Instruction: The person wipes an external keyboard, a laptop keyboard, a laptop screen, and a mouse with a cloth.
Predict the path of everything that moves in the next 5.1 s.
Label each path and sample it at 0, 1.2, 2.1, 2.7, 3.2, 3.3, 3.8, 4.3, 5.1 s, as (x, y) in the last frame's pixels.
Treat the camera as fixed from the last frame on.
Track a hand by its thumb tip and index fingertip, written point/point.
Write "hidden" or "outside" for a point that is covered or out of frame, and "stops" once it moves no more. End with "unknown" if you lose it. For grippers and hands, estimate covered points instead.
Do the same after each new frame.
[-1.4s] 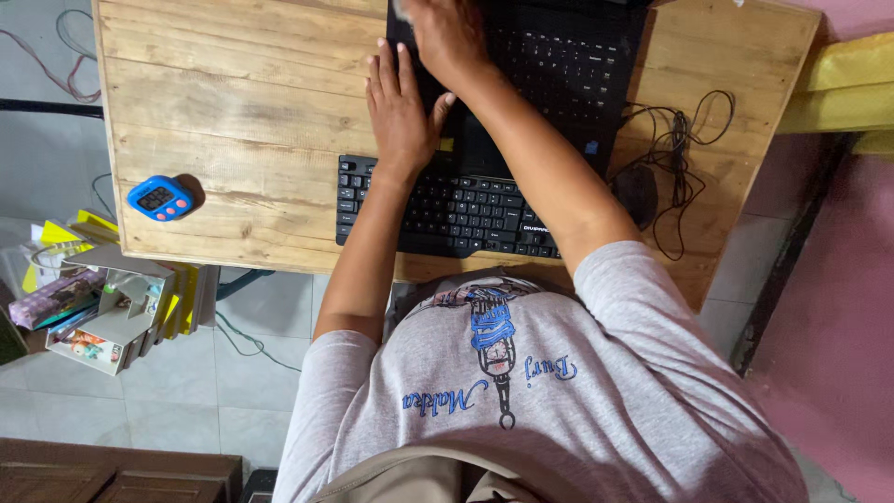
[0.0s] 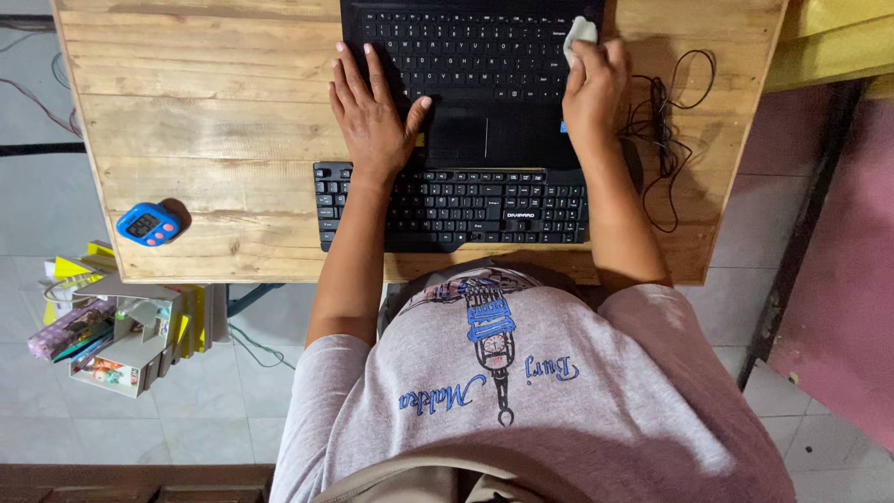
small pale gray cloth: (580, 36) (509, 91) (508, 64) (521, 25) (480, 34) (508, 14) (449, 41) (428, 24) outside
left hand: (429, 95)/(364, 47) (431, 96)/(362, 48) (431, 98)/(361, 48) (432, 96)/(362, 46) (430, 97)/(362, 48) (432, 99)/(363, 49) (432, 99)/(364, 49) (435, 97)/(351, 48) (393, 96)/(309, 48)
right hand: (566, 65)/(563, 54) (524, 105)/(523, 96) (523, 78)/(518, 73) (516, 55)/(511, 43) (492, 49)/(487, 41) (497, 43)/(492, 31) (466, 50)/(462, 40) (435, 45)/(428, 38) (375, 20)/(369, 16)

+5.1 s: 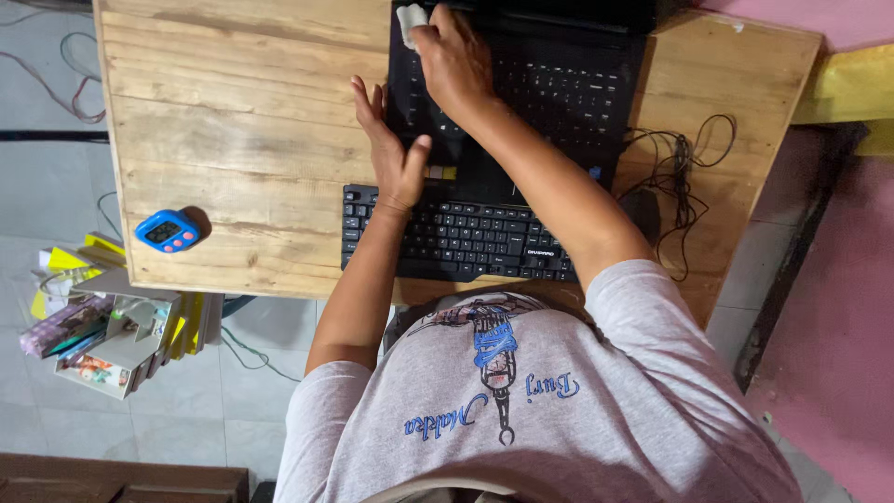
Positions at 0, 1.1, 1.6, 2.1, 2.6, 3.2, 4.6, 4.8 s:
small pale gray cloth: (412, 24) (435, 118) (407, 160) (468, 164) (522, 162) (580, 161) hidden (510, 30)
left hand: (428, 134)/(350, 81) (382, 135)/(374, 72) (348, 128)/(373, 74) (390, 132)/(391, 82) (466, 149)/(406, 86) (465, 148)/(405, 86) (453, 128)/(399, 79) (452, 128)/(399, 79)
right hand: (414, 55)/(408, 51) (456, 129)/(445, 122) (421, 173)/(422, 173) (476, 186)/(468, 179) (518, 191)/(511, 182) (569, 182)/(565, 173) unknown

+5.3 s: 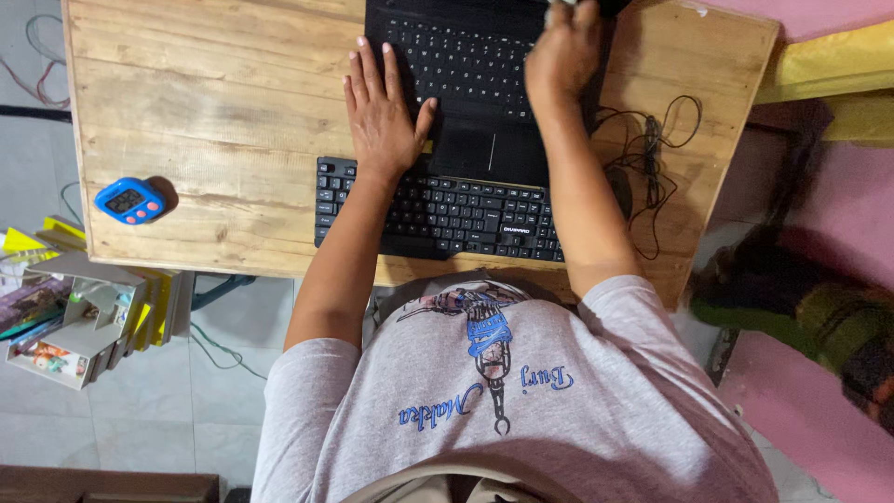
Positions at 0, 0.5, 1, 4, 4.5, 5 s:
small pale gray cloth: (564, 3) (398, 26) (433, 45) outside outside outside
right hand: (556, 25)/outside (406, 41)/(402, 1) (431, 36)/(427, 11) outside outside outside

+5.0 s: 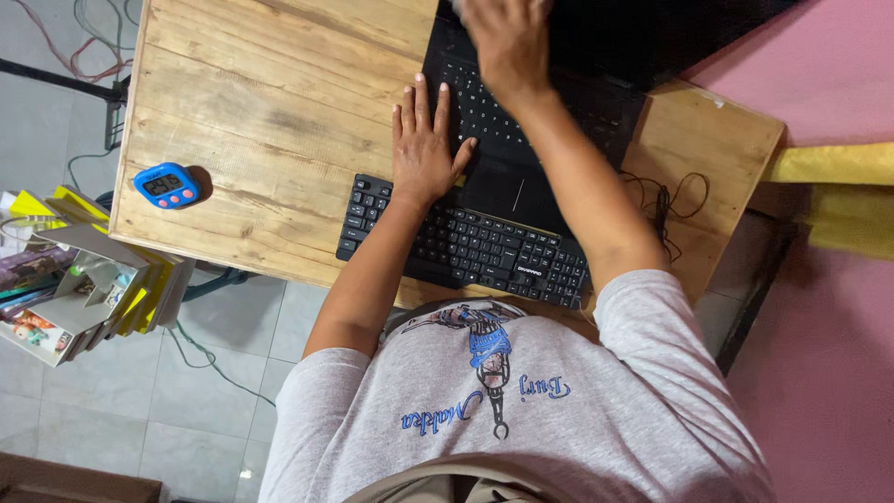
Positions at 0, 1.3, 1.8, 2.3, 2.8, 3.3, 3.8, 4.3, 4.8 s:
small pale gray cloth: (461, 7) (653, 72) (630, 37) outside outside outside outside outside outside
right hand: (471, 25)/(460, 1) (631, 97)/(657, 66) unknown

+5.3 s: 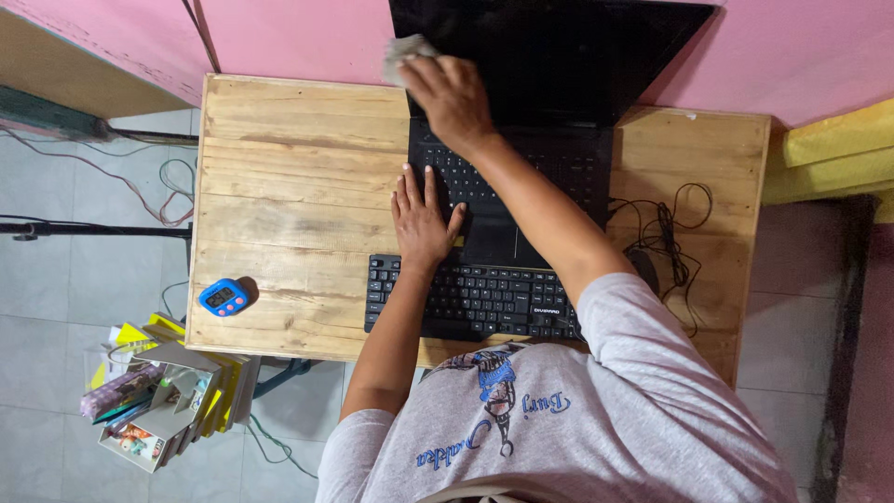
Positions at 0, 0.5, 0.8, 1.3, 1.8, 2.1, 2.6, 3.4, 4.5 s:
small pale gray cloth: (409, 59) (646, 60) (422, 104) (555, 55) (494, 38) (434, 85) (609, 68) (407, 141) (554, 227)
right hand: (417, 85)/(402, 60) (624, 72)/(649, 53) (436, 125)/(424, 125) (583, 66)/(590, 55) (512, 46)/(520, 25) (447, 82)/(436, 63) (627, 78)/(639, 59) (432, 141)/(423, 129) (575, 233)/(571, 222)

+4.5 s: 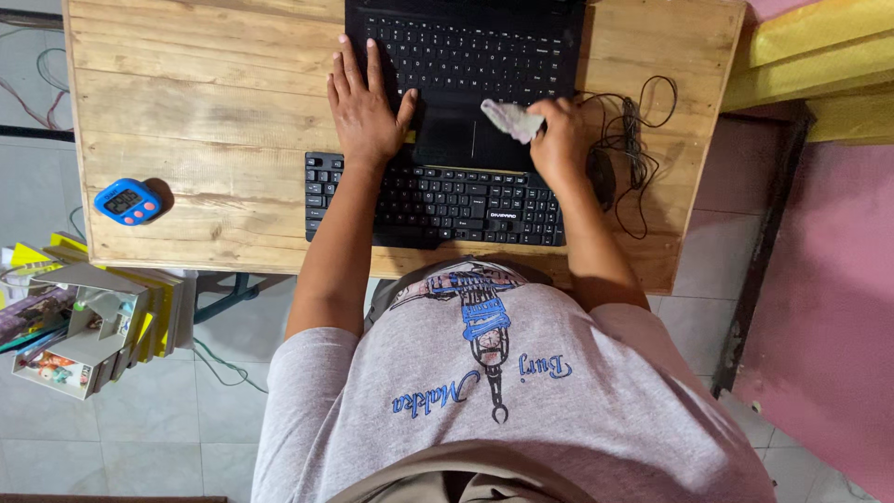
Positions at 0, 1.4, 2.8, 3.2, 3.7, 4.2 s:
small pale gray cloth: (514, 120) (384, 29) (415, 144) (543, 139) (375, 191) (366, 261)
left hand: (414, 89)/(366, 40) (398, 87)/(343, 38) (410, 241)/(349, 216) (422, 248)/(346, 219) (419, 248)/(336, 226) (321, 274)/(288, 235)
right hand: (536, 128)/(533, 114) (415, 17)/(417, 19) (452, 143)/(437, 134) (563, 155)/(562, 139) (407, 180)/(392, 175) (381, 255)/(376, 251)

